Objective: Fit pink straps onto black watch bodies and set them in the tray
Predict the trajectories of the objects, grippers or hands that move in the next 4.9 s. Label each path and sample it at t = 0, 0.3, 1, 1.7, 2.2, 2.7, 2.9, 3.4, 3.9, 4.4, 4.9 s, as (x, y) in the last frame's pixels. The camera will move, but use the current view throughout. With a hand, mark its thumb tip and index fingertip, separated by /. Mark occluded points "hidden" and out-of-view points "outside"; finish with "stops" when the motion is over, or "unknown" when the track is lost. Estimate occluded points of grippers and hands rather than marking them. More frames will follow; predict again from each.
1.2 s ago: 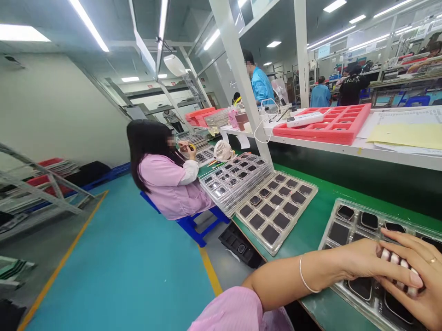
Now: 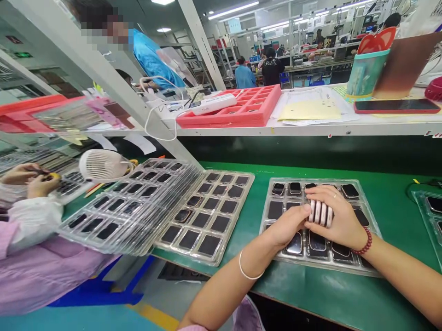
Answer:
stack of pink smartwatch bodies: (320, 213) (320, 215) (319, 215) (312, 218) (318, 211) (316, 219) (316, 220) (316, 222) (317, 220) (313, 217) (317, 220)
left hand: (312, 205)/(324, 217) (314, 206)/(325, 220) (310, 204)/(320, 221) (325, 230)/(320, 227) (305, 198)/(322, 210) (313, 213)/(323, 222) (315, 219)/(325, 225) (326, 239)/(323, 230) (328, 241)/(324, 227) (328, 234)/(320, 225) (318, 226)/(322, 225)

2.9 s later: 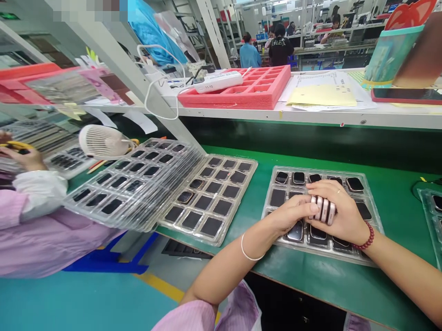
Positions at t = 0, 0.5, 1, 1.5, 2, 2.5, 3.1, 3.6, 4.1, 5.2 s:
stack of pink smartwatch bodies: (322, 210) (321, 211) (322, 210) (318, 207) (322, 210) (320, 211) (317, 210) (316, 209) (315, 209) (321, 220)
left hand: (322, 208)/(329, 215) (332, 228)/(327, 220) (334, 230)/(328, 217) (333, 224)/(324, 215) (322, 216)/(326, 215) (325, 218)/(321, 218) (324, 222)/(321, 218) (334, 227)/(319, 215) (335, 228)/(323, 215) (335, 226)/(332, 206)
right hand: (305, 217)/(308, 197) (309, 213)/(308, 197) (307, 217)/(309, 197) (307, 212)/(307, 196) (306, 215)/(308, 197) (305, 216)/(307, 197) (306, 214)/(305, 196) (312, 209)/(304, 196) (311, 210)/(306, 189) (322, 233)/(308, 225)

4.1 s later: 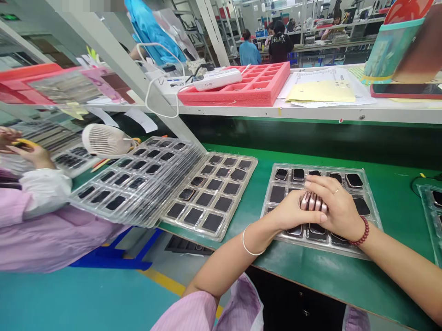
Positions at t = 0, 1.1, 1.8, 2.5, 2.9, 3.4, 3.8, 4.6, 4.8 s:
stack of pink smartwatch bodies: (314, 203) (320, 214) (324, 210) (318, 202) (322, 203) (321, 200) (322, 200) (319, 195) (319, 194)
left hand: (333, 222)/(321, 210) (333, 219)/(331, 200) (335, 232)/(334, 186) (329, 220)/(327, 205) (324, 206)/(329, 204) (313, 188)/(324, 196) (314, 188)/(324, 196) (312, 184)/(323, 197) (311, 183)/(323, 196)
right hand: (310, 204)/(304, 184) (319, 225)/(307, 219) (307, 227)/(300, 197) (308, 206)/(306, 192) (305, 210)/(306, 189) (305, 212)/(305, 189) (305, 210)/(308, 190) (305, 205)/(309, 195) (304, 206)/(309, 196)

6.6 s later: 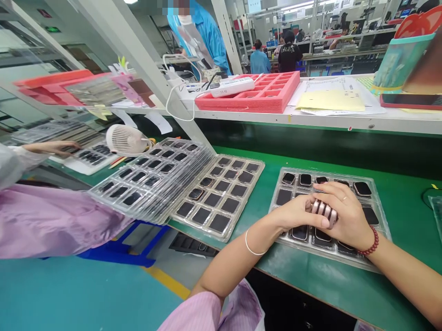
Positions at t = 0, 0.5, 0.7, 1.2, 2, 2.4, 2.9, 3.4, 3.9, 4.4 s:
stack of pink smartwatch bodies: (324, 212) (330, 223) (331, 226) (331, 225) (331, 224) (331, 223) (331, 225) (311, 199) (312, 205) (311, 203)
pink smartwatch body: hidden hidden hidden hidden hidden hidden hidden (326, 203) (328, 212) (329, 210)
left hand: (336, 228)/(332, 215) (346, 239)/(346, 212) (344, 240)/(347, 213) (345, 238)/(348, 213) (344, 236)/(347, 213) (345, 237)/(348, 210) (345, 238)/(348, 211) (317, 197)/(335, 199) (319, 207)/(342, 202) (321, 205)/(340, 199)
right hand: (314, 213)/(312, 198) (336, 194)/(341, 167) (334, 196)/(340, 168) (334, 195)/(340, 168) (333, 195)/(336, 168) (331, 196)/(333, 169) (331, 196)/(332, 169) (317, 215)/(333, 179) (318, 219)/(352, 189) (320, 219)/(348, 186)

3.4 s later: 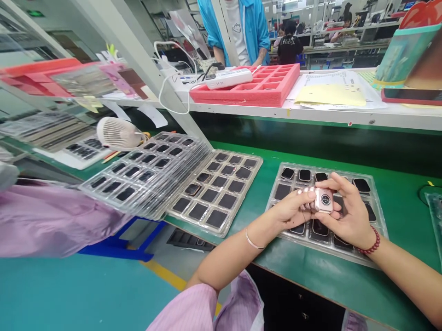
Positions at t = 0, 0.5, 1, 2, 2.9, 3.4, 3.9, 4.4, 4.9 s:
stack of pink smartwatch bodies: (309, 196) (310, 201) (309, 200) (310, 200) (319, 198) (320, 205) (321, 203) (323, 202) (326, 209)
pink smartwatch body: (324, 200) (326, 209) (326, 207) (328, 206) (351, 171) (347, 173) (345, 175) (346, 177) (346, 179)
left hand: (315, 194)/(333, 196) (317, 204)/(340, 199) (319, 202)/(339, 196) (322, 200)/(335, 200) (312, 197)/(332, 192) (308, 205)/(336, 194) (312, 202)/(335, 193) (316, 202)/(336, 193) (317, 210)/(339, 197)
right hand: (314, 212)/(332, 175) (316, 216)/(351, 186) (317, 215)/(347, 183) (317, 216)/(329, 189) (362, 163)/(341, 166) (355, 167)/(340, 166) (349, 174)/(338, 167) (346, 183)/(338, 166) (347, 185)/(336, 168)

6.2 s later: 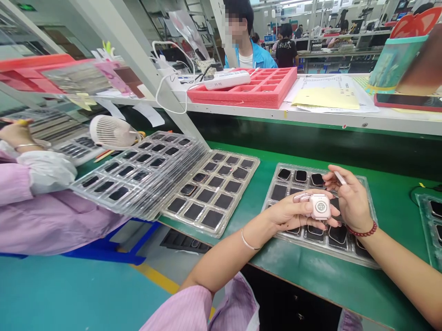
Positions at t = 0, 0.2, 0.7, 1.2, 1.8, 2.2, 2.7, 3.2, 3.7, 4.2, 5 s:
stack of pink smartwatch bodies: (319, 206) (319, 205) (319, 206) (318, 204) (309, 200) (310, 200) (309, 203) (310, 203) (303, 200) (307, 197) (306, 207)
pink smartwatch body: (340, 179) (340, 181) (339, 180) (337, 184) (327, 189) (336, 177) (334, 177) (332, 176) (313, 202) (332, 190) (334, 174)
left hand: (313, 206)/(332, 197) (313, 205)/(331, 197) (313, 206)/(331, 200) (313, 202)/(327, 198) (312, 188)/(322, 190) (309, 187)/(329, 192) (306, 188)/(329, 199) (307, 188)/(329, 198) (308, 182)/(315, 192) (308, 186)/(321, 186) (307, 191)/(342, 200)
right hand: (341, 185)/(330, 168) (339, 187)/(330, 169) (338, 187)/(330, 170) (335, 193)/(327, 172) (318, 192)/(313, 175) (343, 167)/(332, 168) (340, 169)/(331, 168) (338, 170)/(329, 168) (305, 207)/(302, 183) (317, 193)/(316, 171) (339, 170)/(334, 164)

